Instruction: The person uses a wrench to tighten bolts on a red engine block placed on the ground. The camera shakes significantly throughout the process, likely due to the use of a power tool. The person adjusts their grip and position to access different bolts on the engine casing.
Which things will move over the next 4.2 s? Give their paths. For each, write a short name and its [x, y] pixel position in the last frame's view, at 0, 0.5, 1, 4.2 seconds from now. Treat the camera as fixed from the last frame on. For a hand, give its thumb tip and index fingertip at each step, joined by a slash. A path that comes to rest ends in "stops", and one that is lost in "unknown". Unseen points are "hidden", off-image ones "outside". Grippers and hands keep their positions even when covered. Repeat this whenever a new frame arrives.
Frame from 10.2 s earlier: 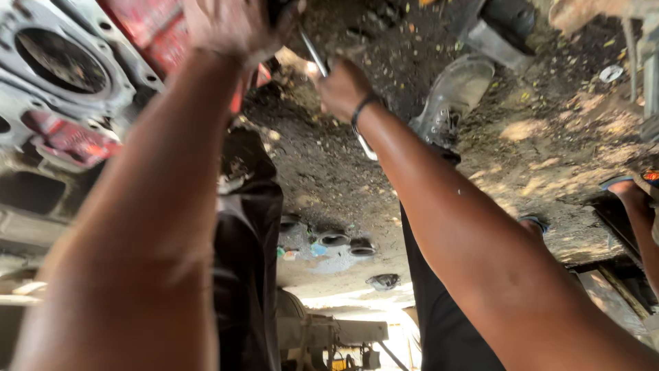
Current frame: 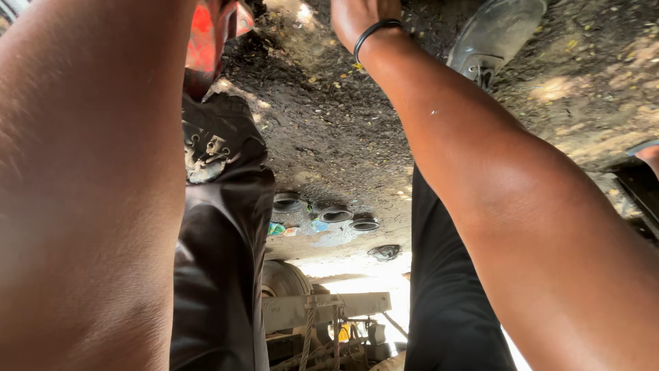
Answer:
long steel wrench: hidden outside [351, 45] [354, 49]
right hand: outside/[349, 12] [354, 18]/[368, 20] [347, 53]/[364, 62] [356, 80]/[369, 92]

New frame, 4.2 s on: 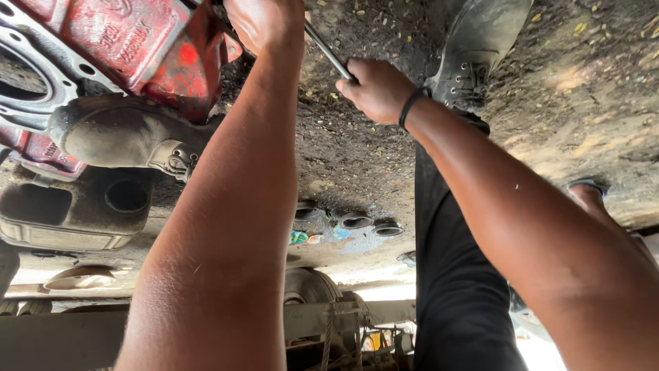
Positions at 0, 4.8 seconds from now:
long steel wrench: [332, 56] [269, 51]
right hand: [336, 85]/[352, 96] [278, 106]/[310, 120]

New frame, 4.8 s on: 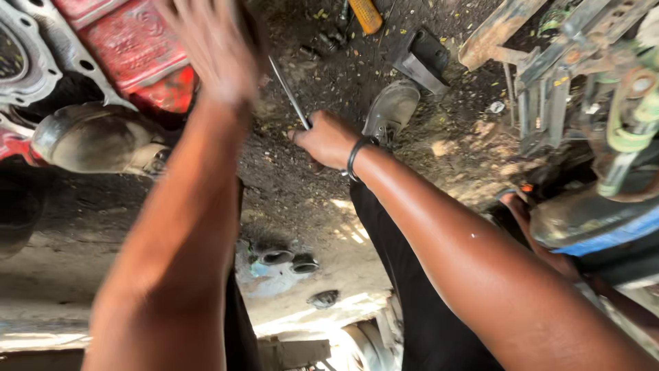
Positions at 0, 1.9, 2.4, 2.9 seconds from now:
long steel wrench: [290, 95] [312, 75] [313, 73] [312, 59]
left hand: [261, 39]/[242, 6] [281, 37]/[271, 46] [278, 50]/[269, 47] outside
right hand: [292, 135]/[313, 149] [338, 100]/[337, 96] [325, 97]/[334, 98] [323, 105]/[335, 108]

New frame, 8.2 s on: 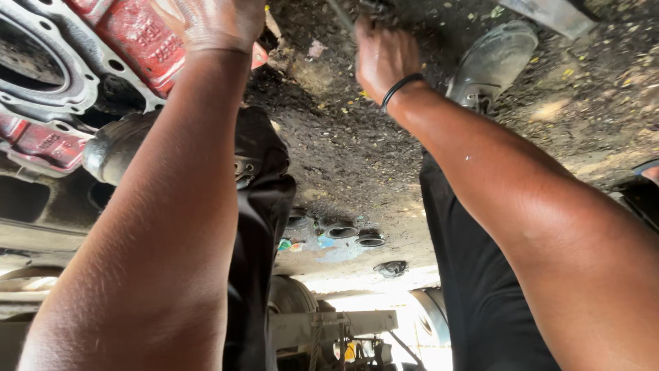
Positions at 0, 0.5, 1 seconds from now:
long steel wrench: [343, 19] [332, 33] [356, 64]
right hand: [372, 38]/[369, 26] [363, 74]/[364, 61] [368, 130]/[390, 130]

